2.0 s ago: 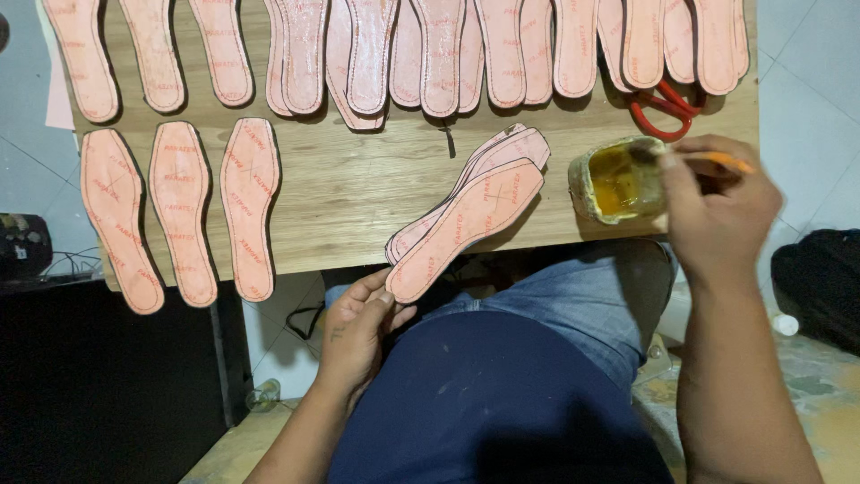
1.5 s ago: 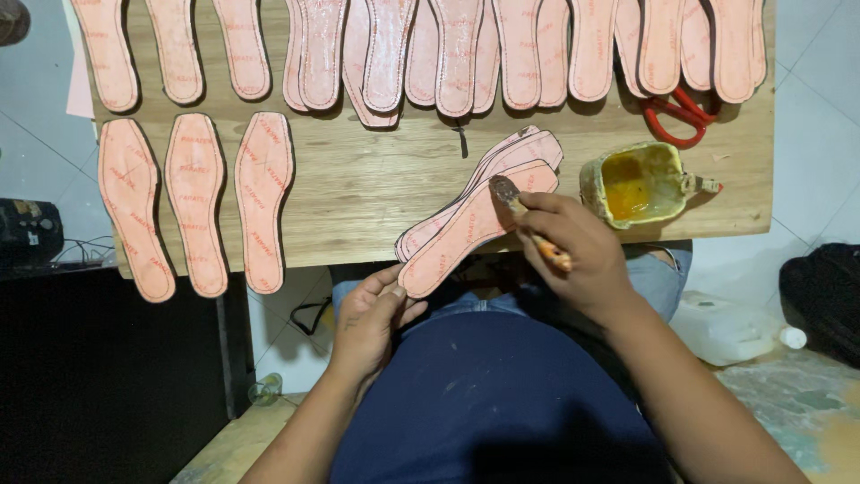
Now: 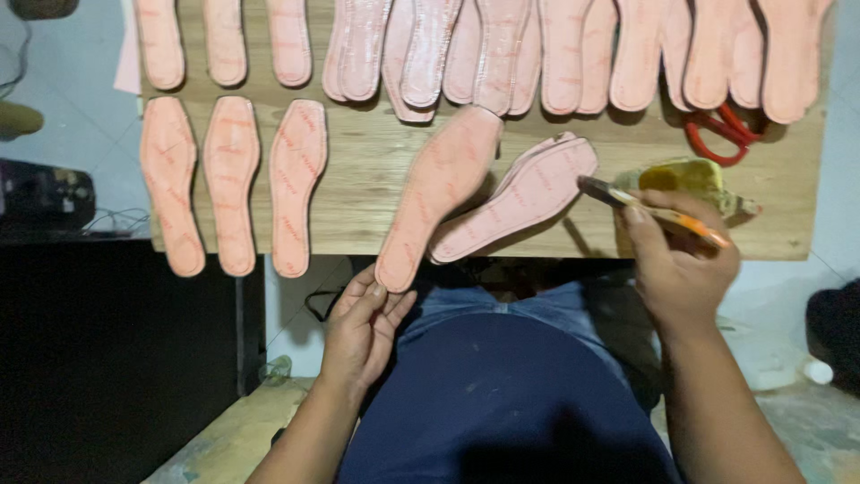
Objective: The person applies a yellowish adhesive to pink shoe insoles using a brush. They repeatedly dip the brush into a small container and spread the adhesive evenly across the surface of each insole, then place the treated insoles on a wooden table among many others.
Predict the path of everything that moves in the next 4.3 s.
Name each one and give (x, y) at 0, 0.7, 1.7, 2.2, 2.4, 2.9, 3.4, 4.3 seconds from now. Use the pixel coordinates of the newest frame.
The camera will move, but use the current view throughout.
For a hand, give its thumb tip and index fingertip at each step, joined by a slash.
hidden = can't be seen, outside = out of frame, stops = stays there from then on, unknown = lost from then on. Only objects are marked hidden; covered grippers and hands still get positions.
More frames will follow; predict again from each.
orange-handled glue brush: (650, 211) (683, 226) (764, 231) (730, 229) (632, 212) (563, 202) (620, 194) (594, 237)
pink shoe insole: (434, 192) (354, 198) stops
pink shoe insole: (519, 202) (519, 202) (525, 204) (513, 224) (500, 235) (495, 235) (498, 234) (502, 228)
stack of pink insoles: (512, 198) (512, 198) (518, 197) (503, 216) (492, 226) (488, 225) (490, 224) (494, 217)
left hand: (379, 285)/(385, 266) (342, 292)/(337, 288) (455, 265)/(452, 207) (459, 275)/(450, 241) (443, 279)/(440, 250) (439, 280)/(438, 254) (439, 281)/(438, 255) (443, 271)/(442, 247)
right hand: (635, 214)/(652, 199) (664, 230)/(683, 220) (745, 229)/(769, 213) (728, 225)/(734, 212) (616, 220)/(623, 198) (548, 202)/(555, 192) (603, 193)/(611, 181) (579, 240)/(589, 230)

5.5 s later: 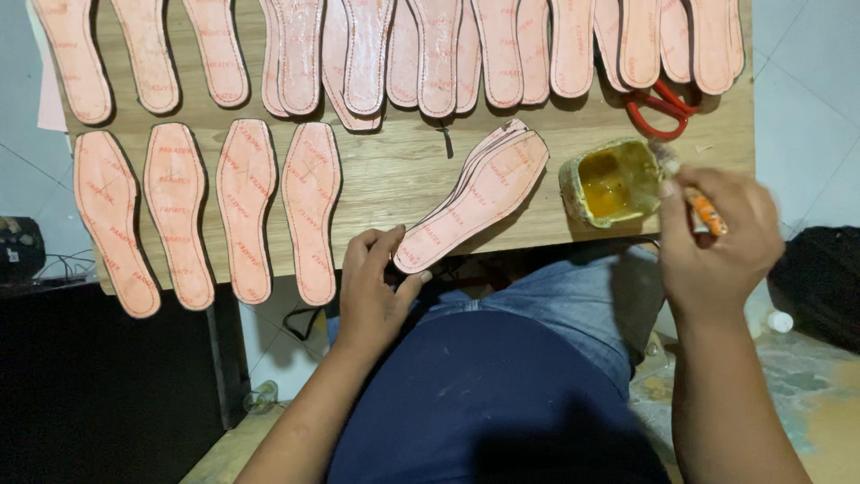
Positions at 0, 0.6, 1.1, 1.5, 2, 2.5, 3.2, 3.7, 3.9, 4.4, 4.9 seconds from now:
orange-handled glue brush: (689, 191) (548, 147) (531, 154) (494, 215) (553, 162) (491, 216) (445, 278) (505, 253) (500, 255) (499, 287) (492, 288)
pink shoe insole: (476, 204) (474, 202) (473, 204) (476, 202) (471, 205) (474, 203) (471, 203) (470, 197) (464, 191) (472, 188) (478, 190)
stack of pink insoles: (466, 196) (447, 197) (441, 197) (444, 196) (448, 200) (437, 195) (426, 198) (441, 212) stops
left hand: (425, 277)/(399, 230) (429, 273)/(408, 227) (426, 272)/(407, 228) (427, 270)/(404, 227) (426, 277)/(404, 227) (411, 279)/(407, 234) (409, 285)/(400, 229) (392, 266)/(397, 234) (402, 268)/(409, 239) (420, 275)/(433, 244) (426, 274)/(438, 244)
right hand: (664, 192)/(675, 185) (535, 149)/(548, 145) (518, 158)/(527, 144) (488, 221)/(492, 208) (543, 166)/(552, 154) (480, 220)/(486, 212) (441, 295)/(438, 270) (492, 264)/(493, 247) (494, 268)/(489, 248) (496, 306)/(486, 286) (484, 300)/(479, 283)

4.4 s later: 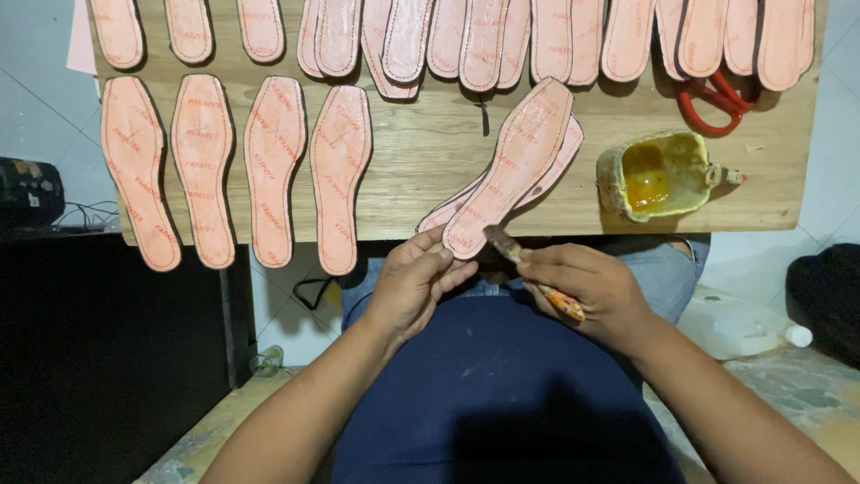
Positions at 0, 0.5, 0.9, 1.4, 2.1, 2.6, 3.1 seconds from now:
orange-handled glue brush: (535, 273) (528, 273) (595, 179) (562, 183) (555, 232) (516, 276) (511, 285)
right hand: (528, 292)/(521, 270) (519, 285)/(516, 267) (580, 178)/(588, 166) (552, 189)/(554, 171) (543, 241)/(545, 223) (522, 302)/(504, 280) (519, 305)/(499, 292)

